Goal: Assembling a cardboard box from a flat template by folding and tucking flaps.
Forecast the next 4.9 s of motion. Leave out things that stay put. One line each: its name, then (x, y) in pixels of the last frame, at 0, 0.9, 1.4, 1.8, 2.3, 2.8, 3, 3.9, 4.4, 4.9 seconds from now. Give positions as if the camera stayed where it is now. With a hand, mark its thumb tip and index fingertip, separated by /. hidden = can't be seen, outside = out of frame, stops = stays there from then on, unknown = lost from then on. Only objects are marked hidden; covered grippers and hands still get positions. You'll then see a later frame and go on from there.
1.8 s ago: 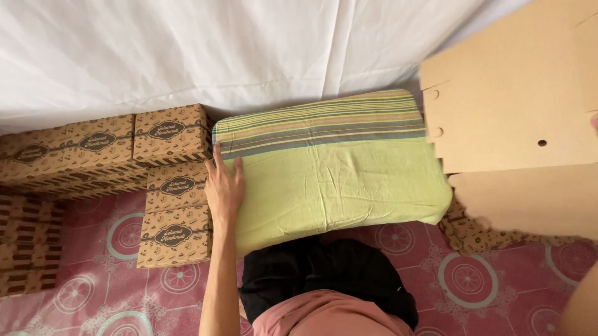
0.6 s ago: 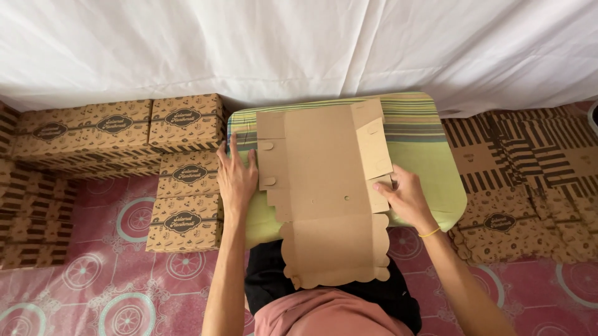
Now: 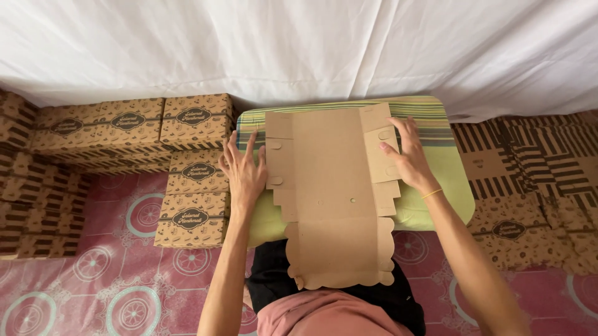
left hand: (262, 147)/(258, 132) (333, 152)/(321, 127) (346, 161)/(341, 134) (347, 159)/(341, 133) (347, 158)/(341, 133) (346, 158)/(341, 133) (344, 158)/(340, 132) (333, 136)/(319, 112) (305, 128)/(295, 100) (304, 133)/(296, 124)
right hand: (381, 146)/(386, 122) (322, 157)/(335, 130) (348, 148)/(358, 120) (377, 182)/(384, 155) (369, 182)/(371, 147) (347, 169)/(342, 137) (347, 160)/(344, 129) (344, 140)/(344, 110) (347, 136)/(359, 115) (363, 130)/(354, 127)

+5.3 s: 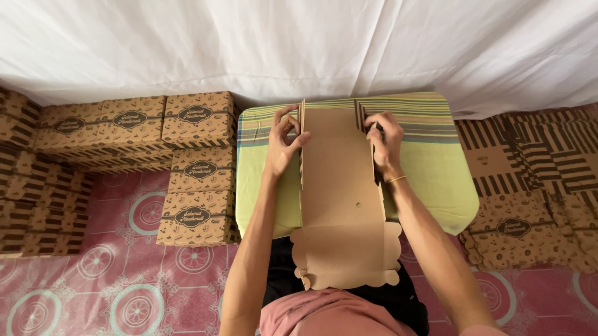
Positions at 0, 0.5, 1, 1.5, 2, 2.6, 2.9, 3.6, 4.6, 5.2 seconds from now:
left hand: (309, 134)/(297, 134) (299, 132)/(299, 117) (303, 135)/(304, 125) (296, 127)/(306, 112) (291, 128)/(296, 99) (290, 125)/(292, 117) (294, 123)/(295, 113) (302, 112)/(303, 97) (371, 129)/(376, 112) (360, 125)/(368, 114)
right hand: (370, 127)/(366, 130) (384, 129)/(378, 131) (387, 130)/(381, 131) (384, 129)/(377, 131) (377, 125)/(366, 119) (366, 126)/(366, 108) (370, 121)/(363, 103) (362, 125)/(361, 114) (381, 118)/(370, 104) (379, 123)/(376, 108)

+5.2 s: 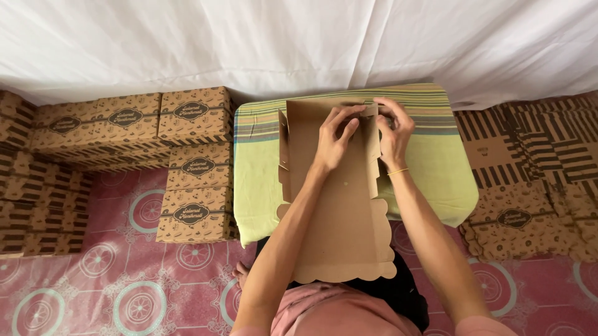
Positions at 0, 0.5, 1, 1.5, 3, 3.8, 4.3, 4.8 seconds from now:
left hand: (357, 118)/(364, 107) (362, 120)/(363, 102) (362, 121)/(358, 95) (361, 123)/(354, 93) (359, 120)/(356, 95) (362, 126)/(367, 102) (362, 124)/(360, 103) (359, 122)/(364, 108)

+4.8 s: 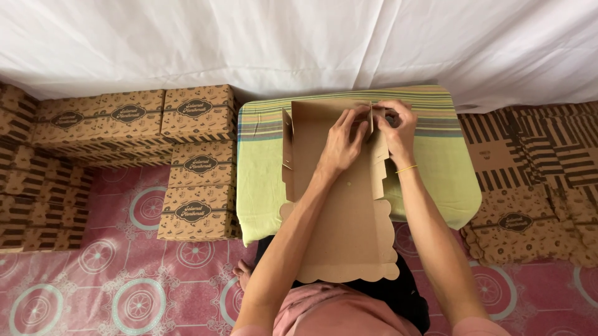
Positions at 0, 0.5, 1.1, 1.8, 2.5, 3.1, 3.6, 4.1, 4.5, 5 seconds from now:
left hand: (365, 123)/(370, 109) (363, 125)/(371, 112) (361, 118)/(367, 109) (366, 113)/(367, 114) (363, 113)/(363, 114) (363, 112)/(366, 120) (360, 114)/(364, 123) (354, 114)/(358, 125) (360, 120)/(360, 132) (291, 113)/(288, 110)
right hand: (373, 114)/(376, 103) (374, 115)/(375, 104) (375, 117)/(373, 103) (367, 116)/(366, 107) (366, 117)/(369, 107) (368, 120)/(376, 120) (368, 119)/(377, 123) (367, 111)/(376, 107) (364, 113)/(377, 117) (358, 118)/(368, 112)

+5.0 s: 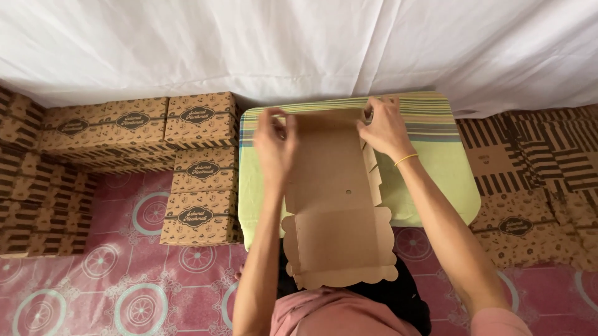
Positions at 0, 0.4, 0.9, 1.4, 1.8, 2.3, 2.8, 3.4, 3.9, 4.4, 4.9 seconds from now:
brown cardboard box template: (333, 193) (333, 192) (336, 193) (361, 148) (342, 135) stops
left hand: (294, 120)/(290, 118) (279, 132)/(282, 125) (269, 134)/(273, 128) (264, 159)/(263, 152) (311, 215)/(307, 208) (297, 193)/(299, 185) (295, 195)/(304, 195) (300, 194)/(302, 195) (298, 194)/(302, 194) (306, 201)/(303, 203) (301, 189)/(300, 185)
right hand: (359, 125)/(369, 119) (295, 146)/(306, 138) (296, 146)/(297, 129) (279, 139)/(257, 133) (308, 178)/(302, 183) (306, 214)/(308, 202) (308, 220)/(310, 207) (316, 217)/(315, 210) (317, 220)/(312, 209) (310, 203)/(308, 194) (311, 196)/(306, 201)

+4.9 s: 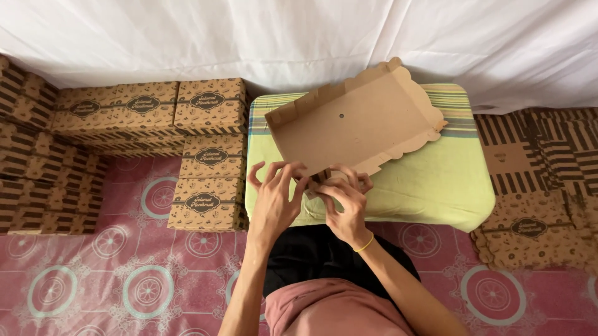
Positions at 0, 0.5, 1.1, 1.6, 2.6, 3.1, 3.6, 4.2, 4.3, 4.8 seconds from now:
left hand: (308, 179)/(307, 175) (312, 174)/(310, 176) (309, 176)/(305, 181) (311, 176)/(305, 181) (313, 177)/(306, 182) (311, 177)/(307, 183) (305, 178)/(302, 186) (301, 173)/(303, 178) (299, 172)/(303, 175) (297, 144)/(298, 117)
right hand: (317, 187)/(312, 192) (318, 184)/(312, 192) (319, 185)/(312, 190) (319, 186)/(314, 190) (312, 190)/(313, 191) (319, 183)/(312, 188) (320, 194)/(315, 175) (322, 203)/(311, 185) (321, 205)/(307, 185) (320, 206)/(320, 199)

